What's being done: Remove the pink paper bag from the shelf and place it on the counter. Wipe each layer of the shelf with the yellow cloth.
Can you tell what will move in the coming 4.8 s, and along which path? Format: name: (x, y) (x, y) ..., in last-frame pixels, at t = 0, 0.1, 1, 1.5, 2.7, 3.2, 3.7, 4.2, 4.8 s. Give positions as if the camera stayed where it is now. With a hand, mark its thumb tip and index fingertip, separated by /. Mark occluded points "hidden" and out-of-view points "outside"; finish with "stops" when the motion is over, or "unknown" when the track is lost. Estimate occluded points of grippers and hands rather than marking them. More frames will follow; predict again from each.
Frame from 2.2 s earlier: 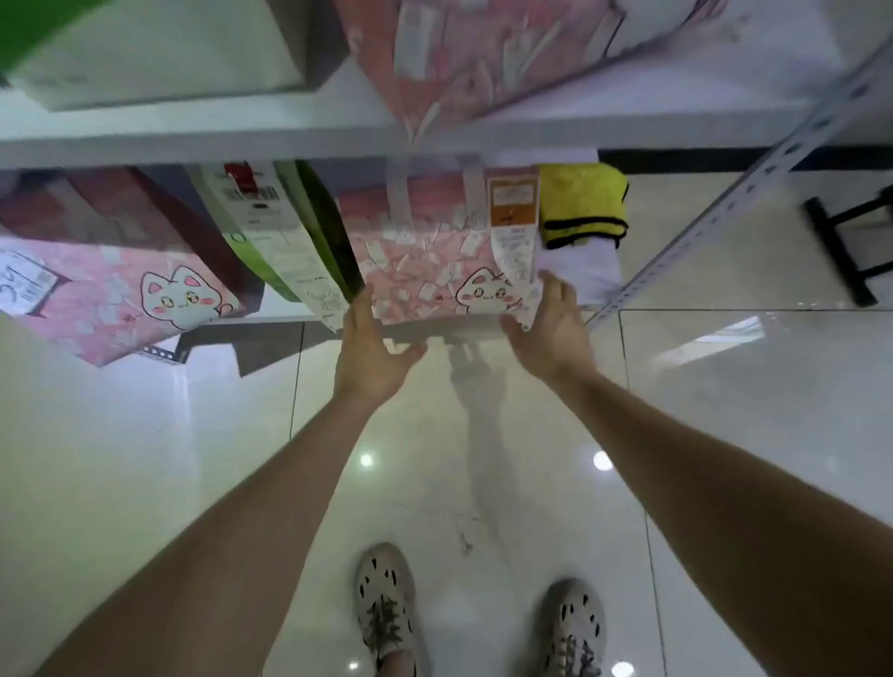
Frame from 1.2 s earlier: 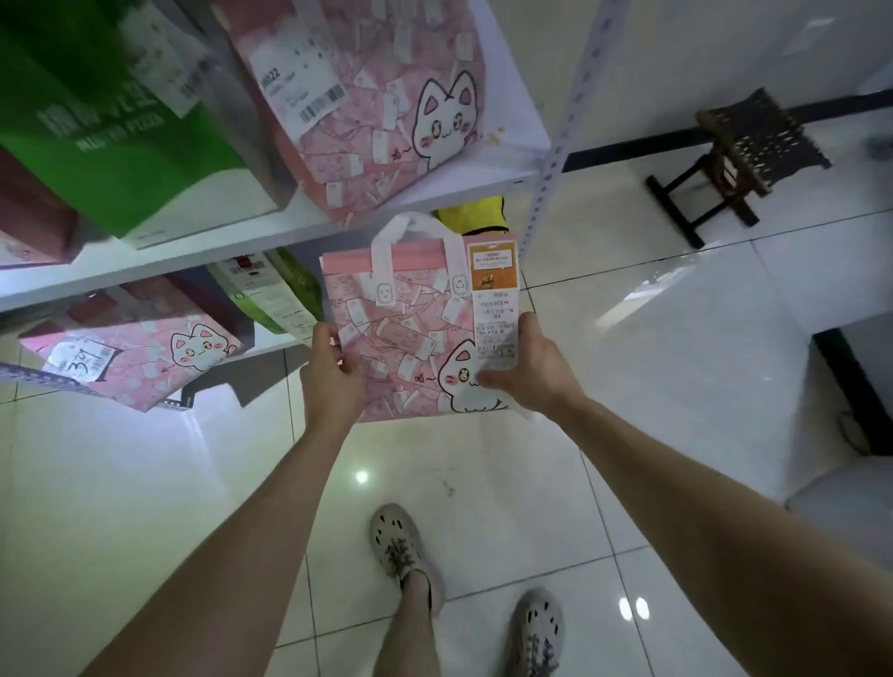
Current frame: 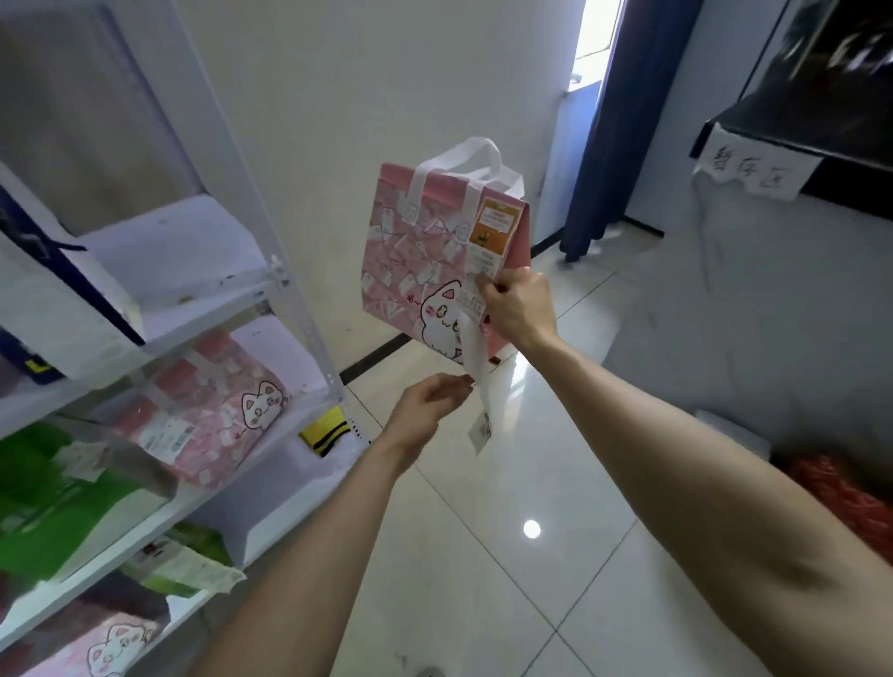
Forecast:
pink paper bag with cat print and long receipt: (441, 258) (449, 252) (605, 210) (705, 151) (825, 66) (832, 51) (832, 51) hidden hidden
left hand: (466, 396)/(468, 392) (443, 373)/(447, 379) (563, 325)/(557, 328) (626, 296)/(630, 306) (734, 136)/(762, 87) (722, 135)/(746, 87) (614, 187)/(615, 175) (447, 287)/(428, 281) (373, 339)/(350, 339)
right hand: (484, 275)/(480, 282) (492, 266)/(487, 275) (641, 228)/(632, 245) (765, 169)/(752, 179) (817, 141)/(855, 130) (851, 130)/outside (666, 176)/(666, 163) (475, 257)/(454, 245) (393, 308)/(371, 305)

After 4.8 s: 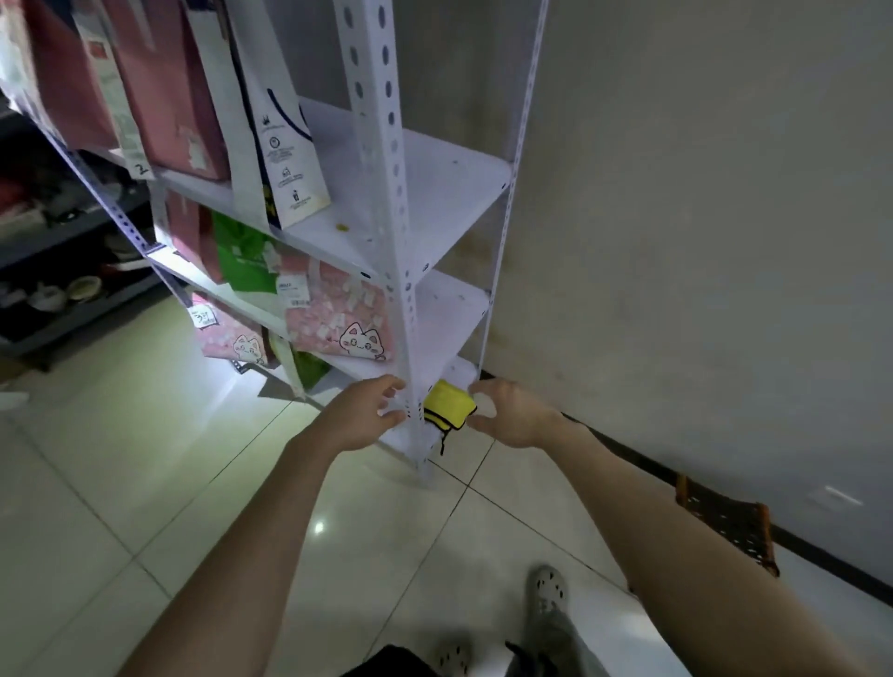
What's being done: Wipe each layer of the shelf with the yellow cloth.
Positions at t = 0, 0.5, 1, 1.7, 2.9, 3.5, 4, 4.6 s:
yellow cloth with black trim: (448, 406) (448, 406) (448, 406) (448, 406) (443, 406) (391, 405) (421, 417) (433, 406)
left hand: (405, 414)/(404, 388) (419, 411)/(403, 398) (470, 438)/(453, 429) (437, 445)/(411, 457) (421, 426)/(389, 432) (411, 429)/(393, 428) (412, 429)/(393, 429) (414, 433)/(400, 438)
right hand: (469, 418)/(475, 389) (476, 387)/(469, 376) (505, 403)/(487, 391) (461, 427)/(445, 409) (432, 419)/(423, 401) (376, 422)/(361, 412) (411, 438)/(394, 438) (421, 422)/(405, 418)

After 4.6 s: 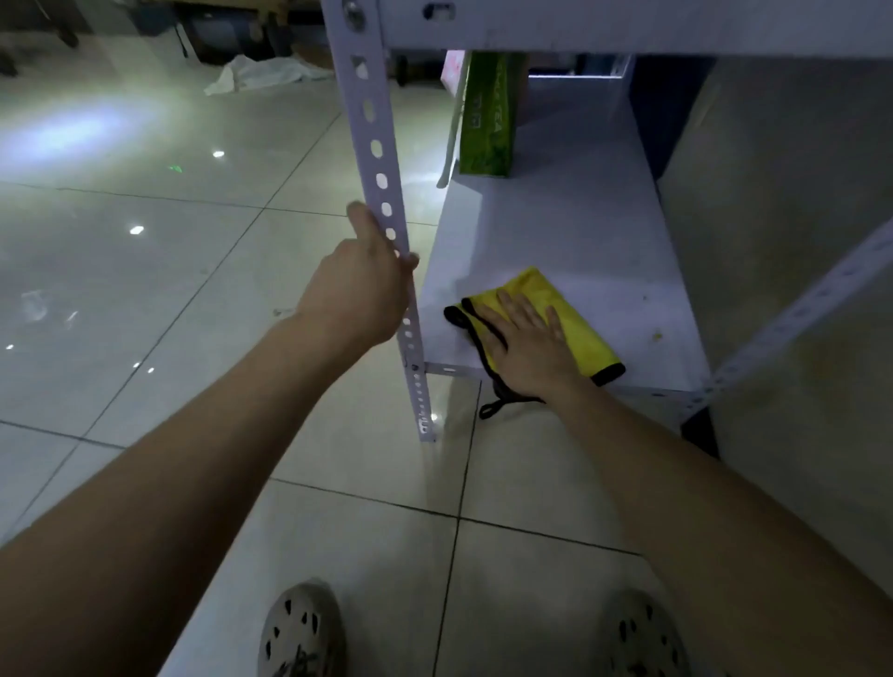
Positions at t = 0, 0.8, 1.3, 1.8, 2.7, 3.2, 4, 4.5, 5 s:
yellow cloth with black trim: (537, 336) (626, 249) (630, 350) (627, 242) (539, 329) (628, 302) (553, 356) (610, 353) outside
left hand: (404, 262)/(377, 239) (524, 320)/(509, 306) (525, 316)/(510, 307) (527, 317)/(511, 305) (421, 310)/(380, 328) (408, 297)/(388, 286) (419, 317)/(390, 289) (351, 184)/(317, 143) outside
right hand: (489, 330)/(481, 302) (589, 232)/(601, 215) (595, 336)/(600, 311) (586, 227)/(596, 211) (490, 320)/(493, 287) (596, 280)/(612, 264) (522, 392)/(510, 337) (643, 335)/(627, 290) outside

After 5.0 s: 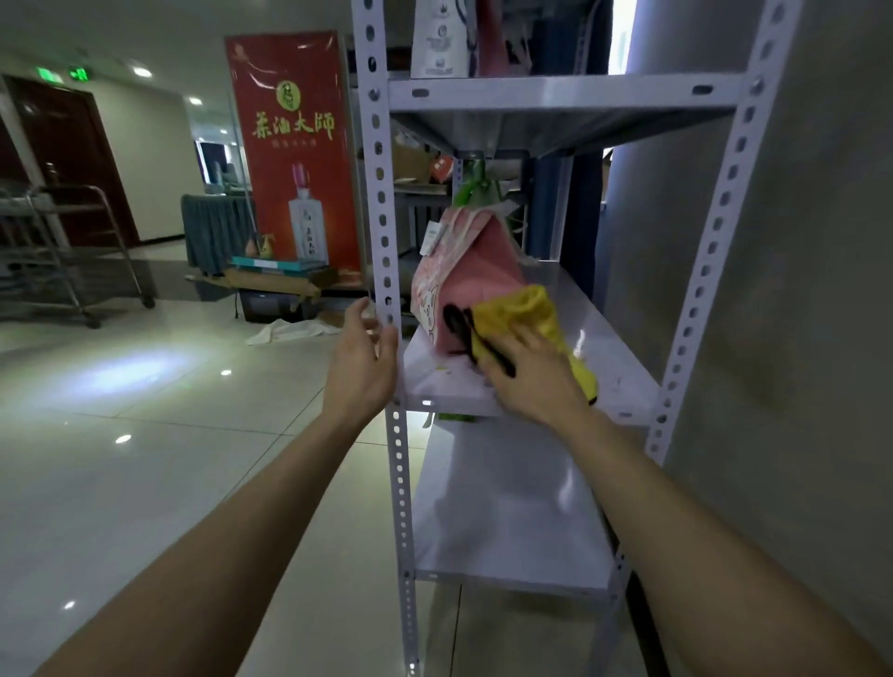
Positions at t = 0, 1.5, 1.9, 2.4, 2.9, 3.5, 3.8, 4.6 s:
yellow cloth with black trim: (527, 339) (546, 391) (591, 373) (580, 348) (581, 340) (584, 382) (465, 394) (506, 609)
left hand: (390, 320)/(368, 297) (396, 325)/(371, 282) (498, 386)/(492, 362) (497, 386)/(494, 361) (497, 387)/(490, 357) (486, 397)/(474, 364) (383, 467)/(381, 434) (401, 603)/(402, 564)
right hand: (492, 358)/(490, 333) (511, 385)/(508, 372) (561, 363)/(570, 349) (549, 343)/(560, 330) (551, 339)/(562, 326) (550, 378)/(557, 359) (422, 398)/(428, 375) (519, 599)/(497, 564)

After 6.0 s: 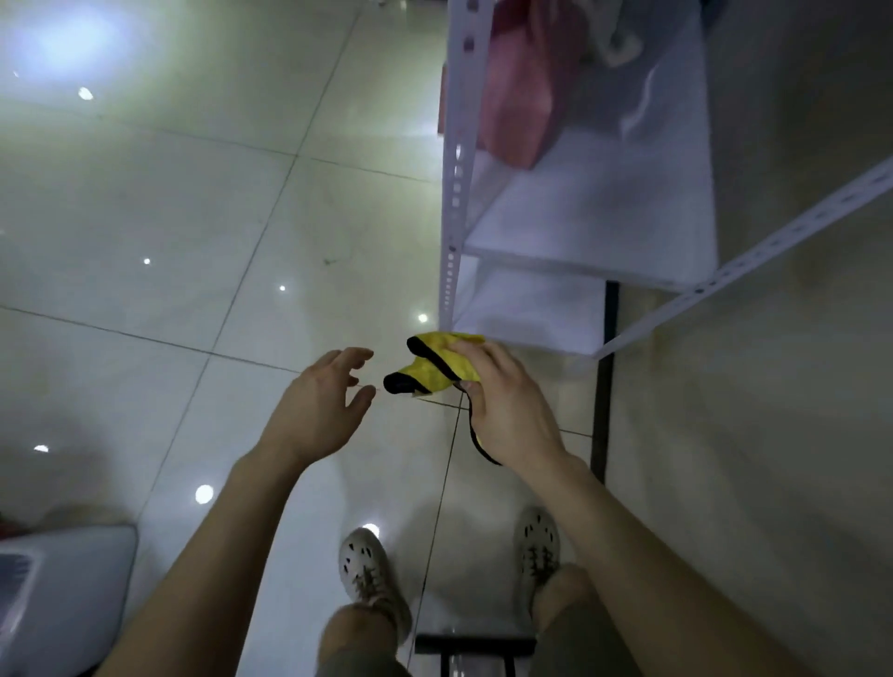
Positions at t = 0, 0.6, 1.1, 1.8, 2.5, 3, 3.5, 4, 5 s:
yellow cloth with black trim: (446, 374) (555, 70) outside outside outside outside outside outside outside
left hand: (369, 383)/(367, 350) (310, 0)/outside unknown
right hand: (473, 386)/(454, 343) (631, 112)/outside outside outside outside outside outside outside outside

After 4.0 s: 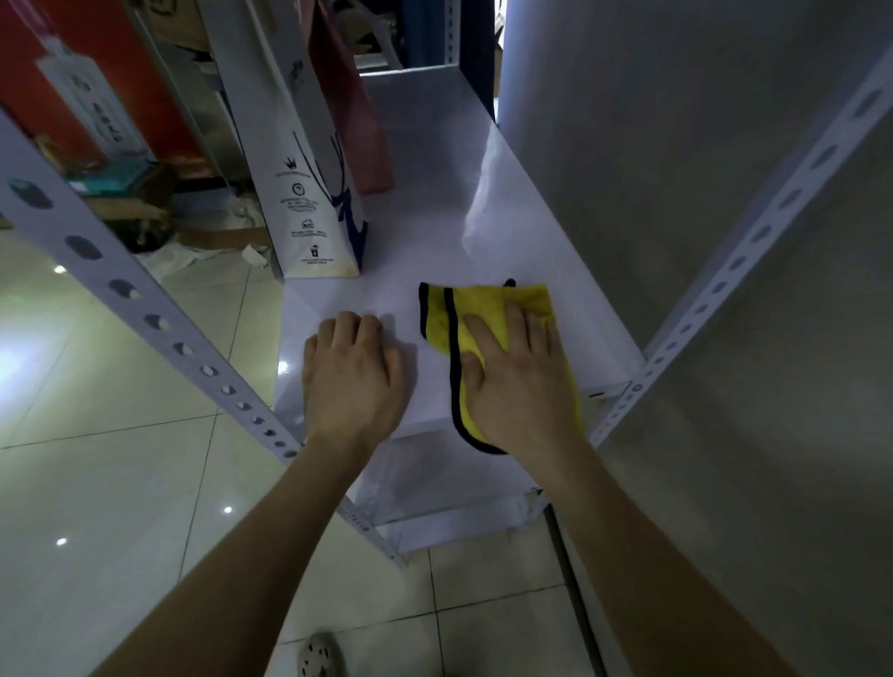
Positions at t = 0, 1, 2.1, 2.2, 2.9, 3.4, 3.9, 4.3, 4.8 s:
yellow cloth with black trim: (497, 356) (436, 371) (484, 415) (510, 451) outside outside outside outside outside
left hand: (382, 345)/(371, 346) (358, 382)/(372, 352) outside/(2, 214) outside unknown
right hand: (475, 354)/(479, 322) (403, 389)/(399, 340) (518, 414)/(505, 357) (541, 414)/(524, 365) outside outside outside outside outside

